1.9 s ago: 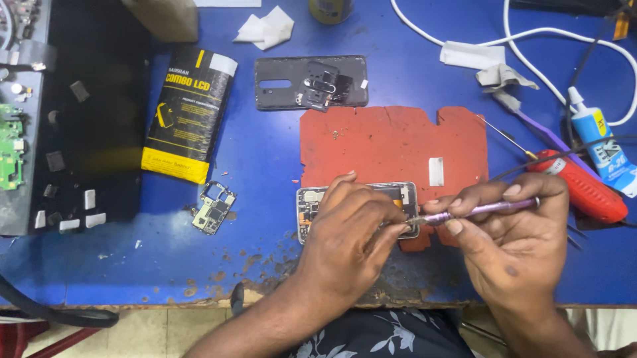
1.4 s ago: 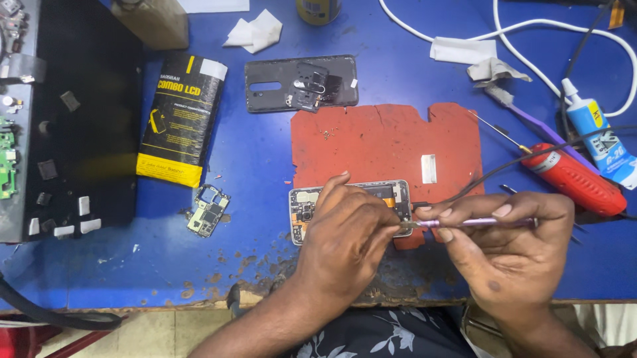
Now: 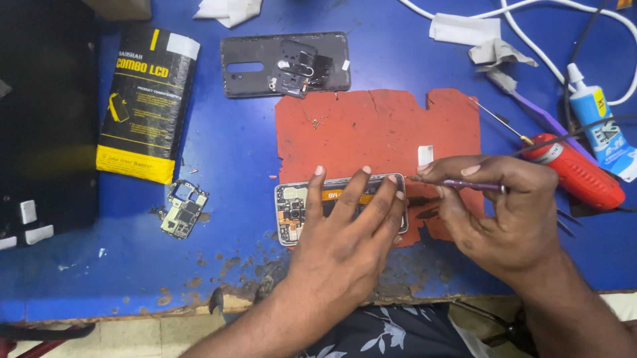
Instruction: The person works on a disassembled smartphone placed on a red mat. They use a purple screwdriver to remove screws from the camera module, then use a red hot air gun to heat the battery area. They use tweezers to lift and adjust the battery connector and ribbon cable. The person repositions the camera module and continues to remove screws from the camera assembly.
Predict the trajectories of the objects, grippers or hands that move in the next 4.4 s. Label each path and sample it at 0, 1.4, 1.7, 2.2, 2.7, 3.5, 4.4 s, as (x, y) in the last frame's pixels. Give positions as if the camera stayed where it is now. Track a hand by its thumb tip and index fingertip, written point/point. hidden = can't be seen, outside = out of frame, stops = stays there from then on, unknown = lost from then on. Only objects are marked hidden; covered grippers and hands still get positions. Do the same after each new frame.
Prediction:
purple precision screwdriver: (462, 184) (438, 244) (420, 238) hidden hidden hidden hidden
right hand: (441, 188)/(470, 167) (430, 255)/(449, 246) (430, 262)/(448, 243) (433, 271)/(433, 263) (432, 269)/(431, 256) (429, 263)/(423, 245) (424, 252)/(431, 237)

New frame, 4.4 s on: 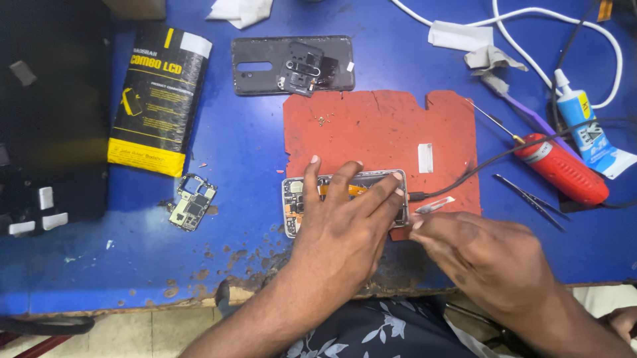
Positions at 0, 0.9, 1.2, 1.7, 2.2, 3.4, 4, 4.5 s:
purple precision screwdriver: hidden (418, 114) (383, 106) (466, 163) (462, 191) (449, 199) (428, 191) hidden
left hand: (384, 228)/(398, 194) (307, 125)/(308, 114) (294, 104)/(291, 98) (383, 189)/(379, 175) (386, 193)/(382, 182) (387, 229)/(398, 192) (379, 214)/(386, 187) (329, 141)/(332, 132)
right hand: (425, 243)/(432, 227) (398, 123)/(429, 87) (368, 118)/(389, 79) (444, 176)/(498, 143) (438, 197)/(495, 176) (440, 201)/(477, 191) (425, 197)/(430, 188) (425, 201)/(432, 185)

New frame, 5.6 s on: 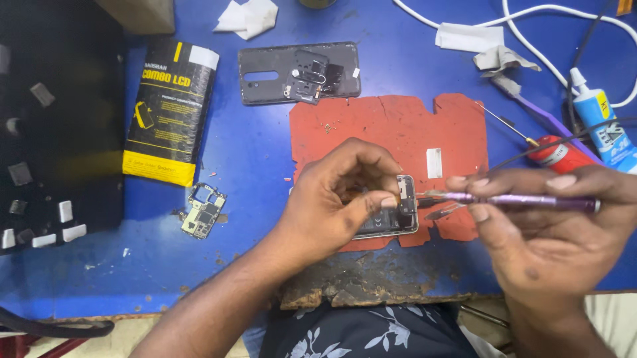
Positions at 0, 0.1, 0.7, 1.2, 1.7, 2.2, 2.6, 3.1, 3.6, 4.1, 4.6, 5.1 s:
purple precision screwdriver: (510, 200) (507, 206) (479, 215) (476, 212) (475, 210) (473, 190) (472, 190) (452, 203) (426, 219) (452, 173) (475, 131) (493, 90)
red electric tool with thin metal shaft: (567, 162) (567, 162) (567, 162) (567, 162) (567, 162) (567, 162) (567, 162) (567, 162) (567, 162) (567, 162) (567, 162) (583, 171)
left hand: (392, 196)/(392, 171) (394, 196)/(391, 168) (393, 196)/(388, 165) (411, 228)/(413, 169) (352, 181)/(372, 169) (366, 205)/(381, 192) (366, 205)/(383, 192) (361, 203)/(379, 188) (350, 195)/(367, 176) (348, 191)/(365, 174) (357, 197)/(375, 181) (387, 238)/(407, 189)
right hand: (484, 197)/(553, 183) (478, 205)/(545, 191) (455, 218)/(525, 202) (451, 215)/(513, 194) (458, 218)/(493, 200) (458, 202)/(498, 167) (459, 204)/(496, 168) (435, 240)/(439, 223) (432, 240)/(437, 230) (427, 234)/(430, 216) (470, 140)/(475, 121) (572, 192)/(600, 149)

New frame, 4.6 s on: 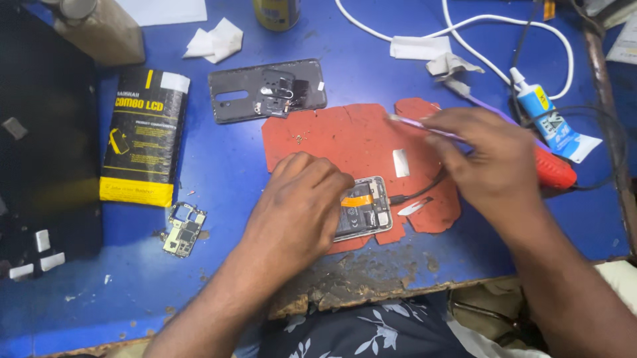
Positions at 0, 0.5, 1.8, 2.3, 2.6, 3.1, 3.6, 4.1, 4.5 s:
purple precision screwdriver: (433, 129) (441, 93) stops
red electric tool with thin metal shaft: (550, 169) (534, 157) (451, 265) (450, 265) (453, 268) (452, 269) (442, 262) stops
left hand: (331, 203)/(346, 185) (364, 238)/(377, 189) (360, 236)/(396, 195) stops
right hand: (430, 138)/(431, 120) (533, 177)/(550, 135) (438, 267)/(461, 240) (437, 269)/(460, 241) (439, 270)/(461, 243) (438, 273)/(460, 245) (431, 269)/(453, 238) stops

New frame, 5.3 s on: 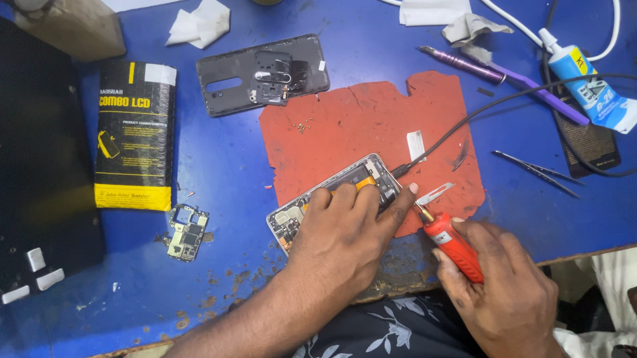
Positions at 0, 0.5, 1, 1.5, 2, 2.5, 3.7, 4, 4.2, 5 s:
red electric tool with thin metal shaft: (455, 249) (457, 250) (453, 245) (452, 240) (451, 239) (475, 243) (482, 253) (482, 254) (481, 255) (514, 246)
silver scalpel blade: (435, 194) (435, 194) (435, 194) (435, 194) (435, 194) (453, 201) (438, 225) (440, 225) (443, 228) hidden
left hand: (371, 234)/(408, 189) (374, 233)/(410, 188) (373, 233)/(409, 187) (375, 234)/(408, 185) (378, 233)/(411, 189) (379, 230)/(395, 177) (336, 244)/(326, 196) (339, 242)/(329, 198) (339, 242)/(329, 198) (340, 239)/(331, 185)
right hand: (442, 257)/(464, 220) (443, 256)/(469, 222) (440, 251)/(463, 214) (439, 249)/(461, 210) (439, 249)/(461, 212) (457, 248)/(484, 215) (469, 262)/(487, 231) (468, 261)/(488, 230) (469, 264)/(489, 233) (493, 254)/(521, 215)

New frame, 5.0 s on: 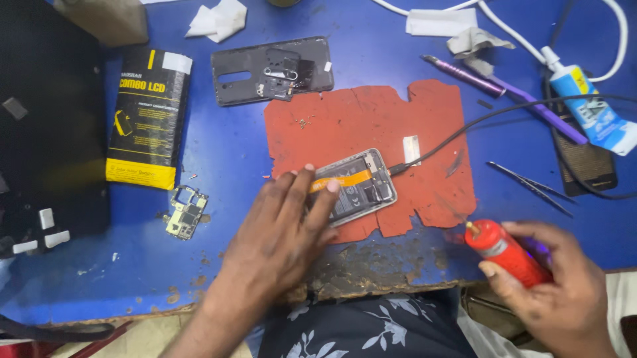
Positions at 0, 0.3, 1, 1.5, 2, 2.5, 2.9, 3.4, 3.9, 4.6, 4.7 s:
red electric tool with thin metal shaft: (506, 254) (473, 237) (474, 234) (426, 276) (520, 217) (591, 123) (568, 132) (553, 157) stops
opened smartphone with orange ribbon cable: (333, 192) (320, 200) (320, 200) (320, 200) (320, 200) (320, 200) (316, 205) (333, 209) (335, 209) (344, 206) (345, 206)
left hand: (335, 233)/(329, 179) (413, 263)/(390, 188) (218, 164)/(227, 149) (299, 285)/(293, 258) (185, 258)/(185, 241) (257, 213)/(227, 172) (295, 250)/(256, 180) (297, 248)/(268, 173) (294, 248)/(265, 182) (310, 249)/(311, 208) (317, 248)/(316, 208)
right hand: (486, 262)/(516, 224) (460, 252)/(486, 204) (467, 233)/(477, 187) (419, 292)/(411, 235) (504, 225)/(525, 177) (573, 136)/(571, 141) (548, 142)/(557, 137) (359, 243)/(340, 189) (359, 244)/(341, 190) (364, 240)/(341, 204) (365, 241)/(340, 203)

